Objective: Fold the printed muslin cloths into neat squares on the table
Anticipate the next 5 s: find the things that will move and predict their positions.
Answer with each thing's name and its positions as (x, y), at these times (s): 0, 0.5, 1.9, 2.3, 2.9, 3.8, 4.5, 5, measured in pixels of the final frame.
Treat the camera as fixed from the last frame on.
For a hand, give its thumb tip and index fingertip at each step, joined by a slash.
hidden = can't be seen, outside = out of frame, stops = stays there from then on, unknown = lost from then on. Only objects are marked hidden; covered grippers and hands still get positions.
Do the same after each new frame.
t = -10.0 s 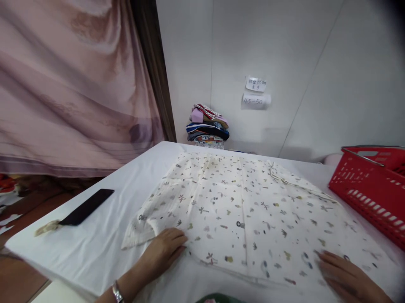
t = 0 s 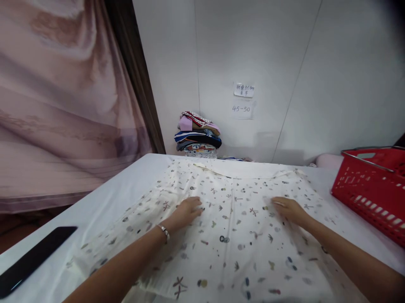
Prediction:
white printed muslin cloth: (231, 236) (224, 217) (218, 229) (215, 233) (210, 215) (208, 228) (213, 230) (214, 230)
left hand: (203, 212)/(204, 207) (213, 218)/(213, 205) (137, 229)/(148, 215) unknown
right hand: (274, 203)/(269, 200) (233, 166)/(236, 160) unknown

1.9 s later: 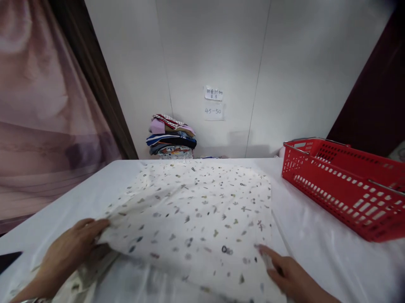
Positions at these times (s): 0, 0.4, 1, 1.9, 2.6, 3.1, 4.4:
white printed muslin cloth: (193, 223) (190, 227) (185, 213) (184, 224) (188, 225) stops

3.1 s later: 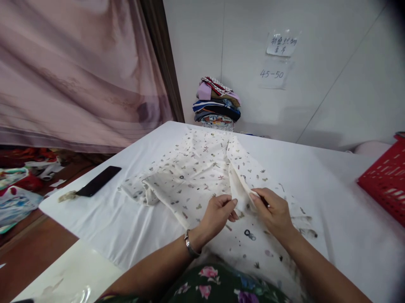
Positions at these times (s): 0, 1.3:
left hand: (240, 200)/(237, 211) (242, 213)/(249, 210)
right hand: (254, 198)/(248, 194) (244, 209)/(239, 194)

